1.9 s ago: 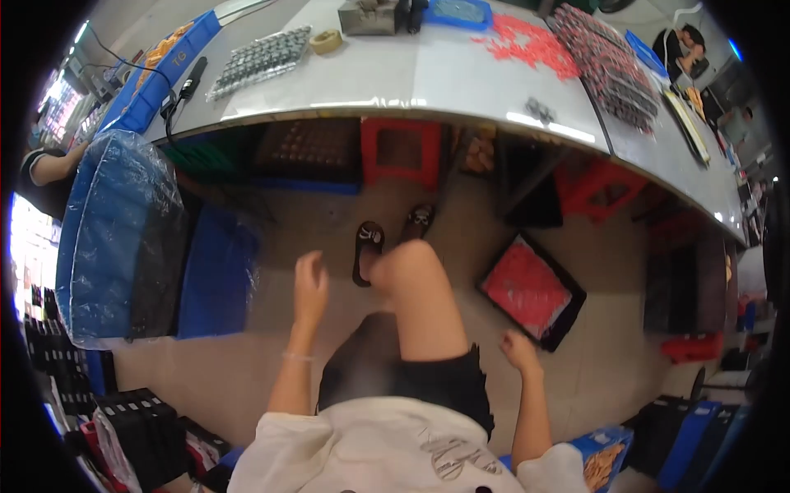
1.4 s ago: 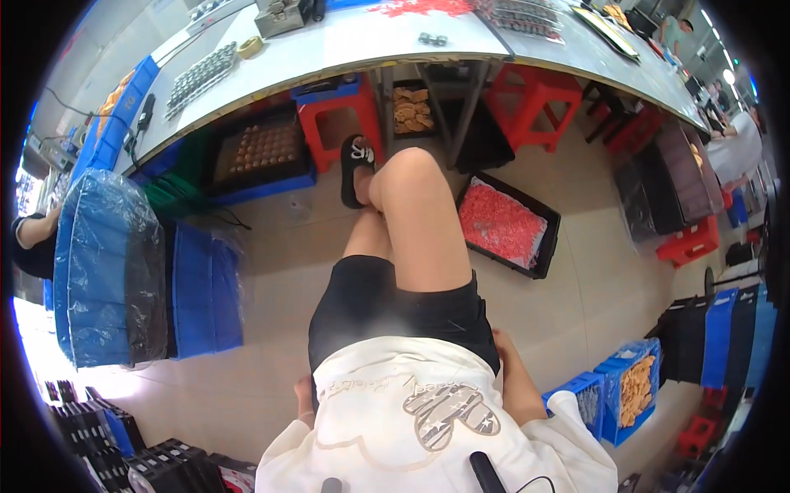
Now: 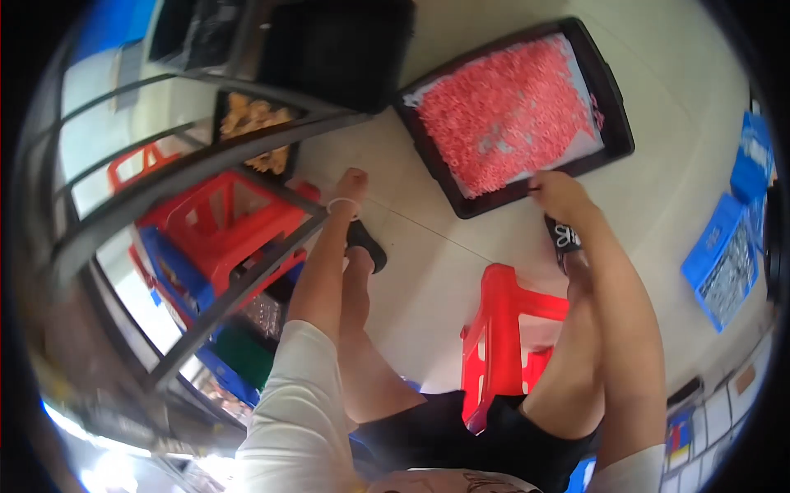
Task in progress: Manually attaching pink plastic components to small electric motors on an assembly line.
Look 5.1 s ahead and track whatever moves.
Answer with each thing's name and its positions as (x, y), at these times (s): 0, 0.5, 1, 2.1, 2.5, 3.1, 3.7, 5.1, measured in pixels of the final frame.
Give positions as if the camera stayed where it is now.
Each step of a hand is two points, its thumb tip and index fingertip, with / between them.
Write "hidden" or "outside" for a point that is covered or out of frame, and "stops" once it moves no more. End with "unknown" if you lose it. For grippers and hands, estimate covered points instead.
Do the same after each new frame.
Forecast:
cluster of small silver motors: (154, 448) (154, 448) (154, 448) (154, 448) (154, 448) (154, 448) (154, 448) (150, 427)
red plastic stool: (512, 339) (512, 339) (520, 346) (414, 362) (392, 350) (364, 356) (328, 363) hidden
left hand: (364, 176)/(364, 176) (327, 148)/(324, 139) (353, 151)/(354, 145) (338, 370)/(334, 363) (244, 473)/(237, 479) (222, 440)/(218, 437) (214, 444)/(207, 442) (204, 447)/(198, 441)
right hand: (536, 190)/(536, 182) (498, 311)/(521, 307) (521, 317)/(538, 331) (394, 309)/(404, 289) (383, 320)/(393, 307) (315, 274)/(316, 262) (314, 287)/(310, 260) (142, 403)/(121, 387)

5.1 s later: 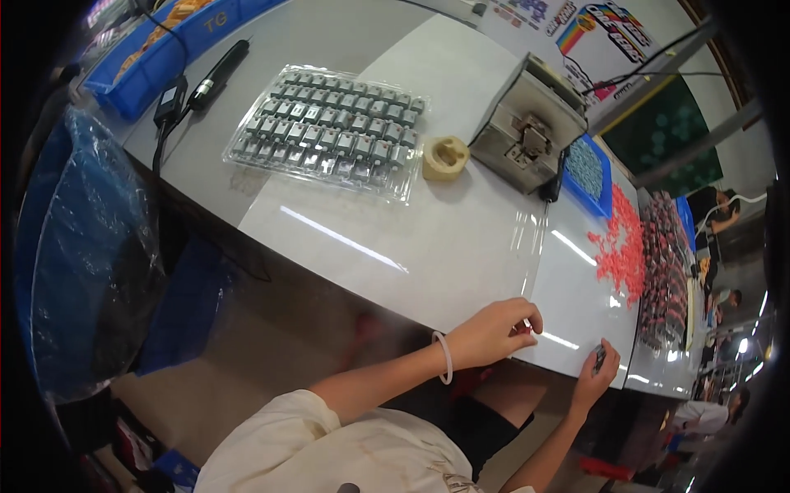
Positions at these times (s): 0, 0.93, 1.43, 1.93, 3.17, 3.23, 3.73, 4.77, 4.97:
cluster of small silver motors: (599, 359) (600, 343) (597, 366) (613, 351) (605, 335) (605, 337) (596, 326) stops
small pink plastic component: (521, 328) (513, 314) (511, 307) (514, 312) hidden hidden hidden hidden hidden
left hand: (534, 338)/(535, 327) (527, 330)/(528, 317) (520, 321)/(521, 308) (516, 316)/(517, 305) (619, 300)/(623, 284) (634, 297)/(640, 277) (501, 326)/(513, 313) (490, 405)/(499, 392) (489, 407)/(496, 405)
right hand: (597, 356)/(606, 342) (595, 331)/(602, 331) (613, 349)/(612, 342) (628, 340)/(617, 333) (599, 338)/(608, 318) (599, 337)/(608, 318) (585, 322)/(600, 306) (563, 421)/(546, 394) (476, 422)/(479, 398)

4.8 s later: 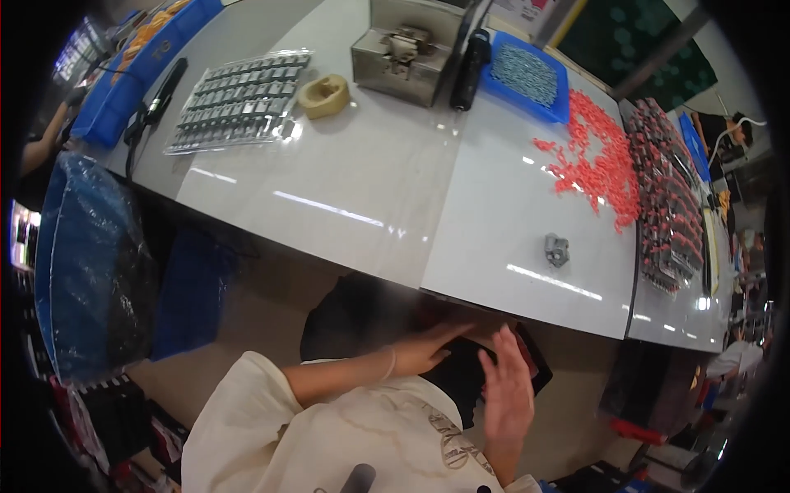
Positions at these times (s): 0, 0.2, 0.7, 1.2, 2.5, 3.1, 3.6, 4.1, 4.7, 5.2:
left hand: (454, 361)/(467, 346) (454, 363)/(466, 361) (454, 372)/(477, 348) (455, 352)/(468, 341) (431, 321)/(466, 326) (372, 322)/(421, 319) (409, 317)/(439, 327) (432, 324)/(451, 329) (439, 372)/(459, 351) (442, 389)/(466, 381)
right hand: (518, 382)/(496, 344) (417, 377)/(421, 349) (479, 326)/(449, 312) (416, 366)/(421, 331) (406, 375)/(408, 341) (450, 400)/(447, 376) unknown

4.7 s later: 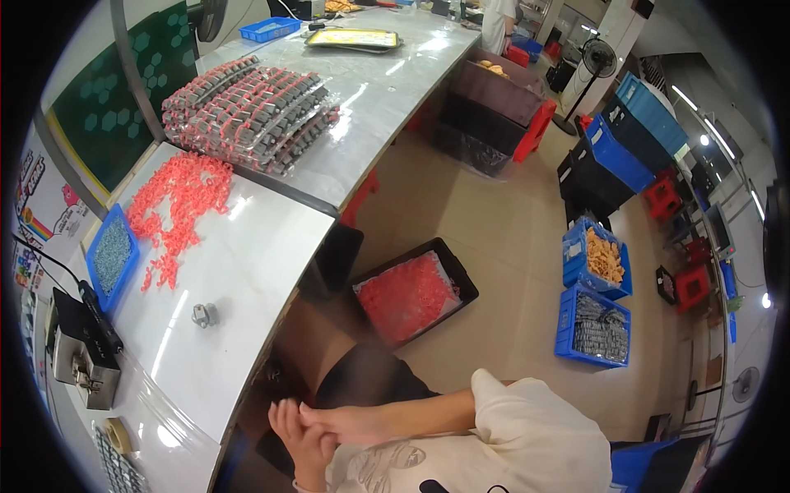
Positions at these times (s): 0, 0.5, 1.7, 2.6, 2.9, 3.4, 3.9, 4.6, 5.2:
left hand: (323, 431)/(309, 407) (326, 444)/(329, 417) (318, 448)/(301, 412) (294, 425)/(306, 398) (322, 408)/(316, 390) (307, 424)/(295, 409) (306, 423)/(295, 408) (302, 427)/(292, 413) (308, 440)/(305, 428)
right hand: (299, 414)/(281, 428) (316, 439)/(304, 423) (321, 420)/(305, 401) (329, 402)/(308, 379) (318, 402)/(303, 410) (503, 449)/outside (533, 421)/outside (520, 376)/(531, 420) (316, 368)/(312, 383)

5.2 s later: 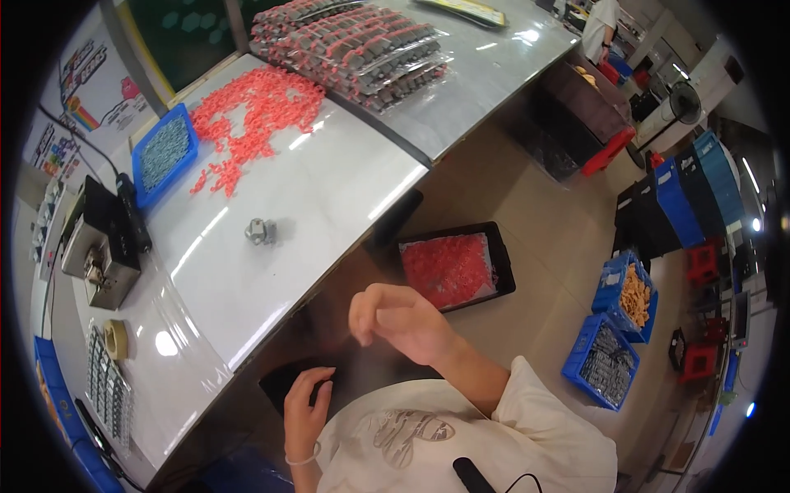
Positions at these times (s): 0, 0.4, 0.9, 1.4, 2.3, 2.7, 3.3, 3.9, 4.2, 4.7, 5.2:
cluster of small silver motors: (260, 230) (260, 230) (260, 230) (260, 230) (260, 230) (260, 230) (260, 230) (260, 230) (266, 224) (278, 210) (283, 208)
clear plastic tray of motors: (109, 386) (109, 386) (109, 386) (109, 386) (106, 396) (109, 414) (190, 318) (204, 306) (205, 302) (207, 296) (208, 295)
left hand: (324, 384)/(326, 372) (210, 384)/(202, 368) (214, 377)/(206, 370) (95, 430)/(95, 429) (90, 416)/(95, 419) (98, 440)/(101, 440) (158, 360)/(161, 365) (190, 362)/(172, 350) (217, 335)/(186, 324) (216, 301)/(183, 278) (198, 296)/(175, 282)
right hand: (383, 313)/(371, 328) (404, 280)/(399, 293) (298, 249)/(286, 228) (278, 264)/(263, 256) (124, 377)/(130, 377) (135, 383)/(144, 385) (287, 295)/(299, 299) (288, 237)/(263, 209) (283, 233)/(263, 210) (296, 217)/(279, 197) (302, 211)/(288, 193)

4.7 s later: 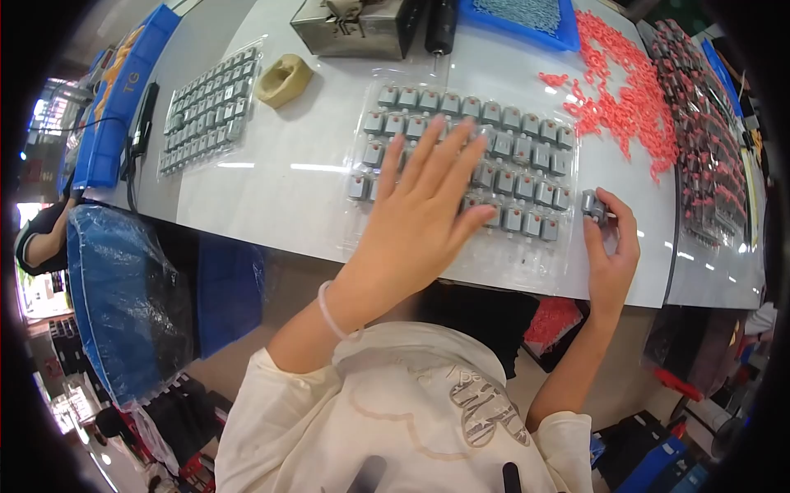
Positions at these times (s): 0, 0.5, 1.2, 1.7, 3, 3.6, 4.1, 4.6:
left hand: (485, 207)/(474, 143) (483, 188)/(461, 135) (253, 178)/(252, 164) (253, 178)/(255, 165) (239, 176)/(241, 165) (244, 180)/(248, 170) stops
right hand: (593, 224)/(602, 196) (599, 225)/(606, 198) (598, 219)/(608, 190) (640, 282)/(658, 271) (628, 320)/(629, 311) (614, 311)/(616, 302) (611, 311)/(614, 302) (616, 335)/(621, 327)

